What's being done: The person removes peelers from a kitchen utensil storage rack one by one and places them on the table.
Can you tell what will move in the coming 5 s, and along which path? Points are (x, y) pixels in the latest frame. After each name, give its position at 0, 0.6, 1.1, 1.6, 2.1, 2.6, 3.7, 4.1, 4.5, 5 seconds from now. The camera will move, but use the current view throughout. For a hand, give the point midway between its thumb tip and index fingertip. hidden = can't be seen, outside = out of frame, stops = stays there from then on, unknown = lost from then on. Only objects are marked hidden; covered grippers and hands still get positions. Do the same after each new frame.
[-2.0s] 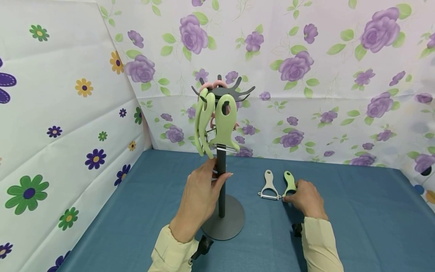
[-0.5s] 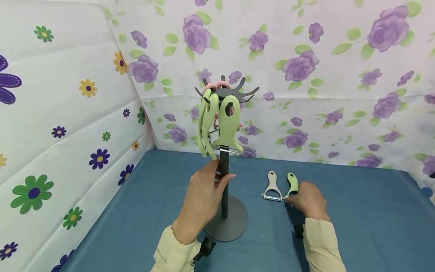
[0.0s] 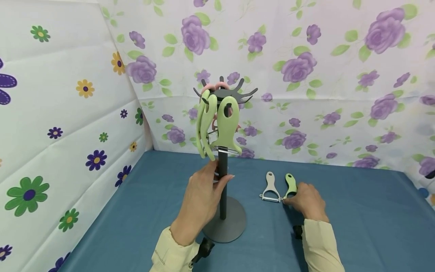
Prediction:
right hand: (286, 196) (286, 197) (285, 198) (287, 197) (286, 178) (280, 163) (271, 143) (268, 139) (267, 136) (264, 131)

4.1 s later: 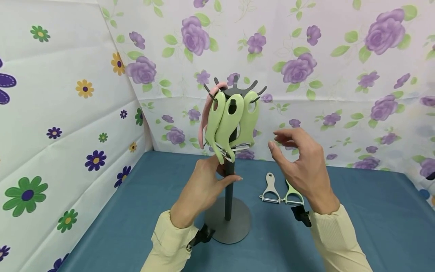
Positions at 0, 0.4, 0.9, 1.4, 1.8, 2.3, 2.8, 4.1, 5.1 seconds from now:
light green peeler: (248, 122) (248, 122) (248, 122) (248, 122) (248, 122) (252, 121) (252, 122) (257, 120) (271, 120)
right hand: (268, 140) (267, 137) (264, 132) (262, 130) (256, 128) (248, 127) (246, 128) (252, 122) (265, 122)

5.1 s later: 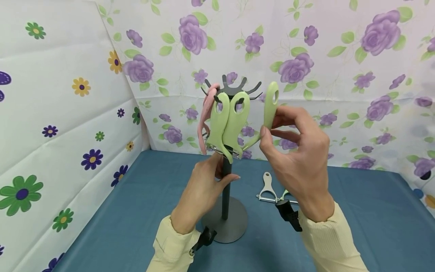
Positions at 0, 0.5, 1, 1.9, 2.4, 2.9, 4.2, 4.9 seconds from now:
light green peeler: (268, 119) (276, 123) (283, 131) (288, 146) (290, 147) (296, 146) (305, 146) (308, 147)
right hand: (262, 121) (270, 125) (277, 132) (280, 146) (284, 146) (289, 146) (299, 145) (301, 145)

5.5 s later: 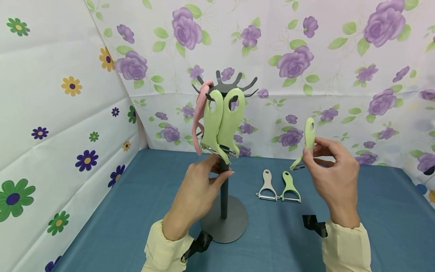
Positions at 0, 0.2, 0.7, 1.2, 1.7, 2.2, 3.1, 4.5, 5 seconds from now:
light green peeler: (309, 146) (308, 146) (310, 146) (312, 147) (312, 149) (312, 151) (313, 155) (315, 159) (314, 161)
right hand: (303, 143) (303, 143) (304, 144) (305, 145) (306, 147) (307, 149) (309, 151) (311, 156) (310, 157)

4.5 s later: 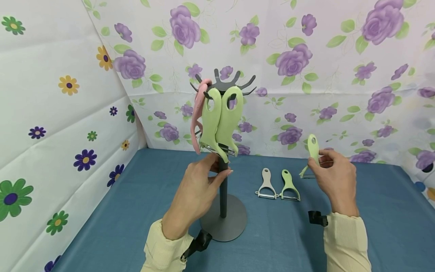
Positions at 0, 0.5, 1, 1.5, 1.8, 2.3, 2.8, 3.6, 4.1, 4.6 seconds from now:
light green peeler: (313, 157) (313, 159) (313, 161) (313, 162) (313, 163) (314, 165) (313, 167) (314, 170) (313, 172) (313, 174)
right hand: (309, 154) (309, 156) (308, 157) (308, 159) (308, 160) (308, 162) (308, 164) (309, 169) stops

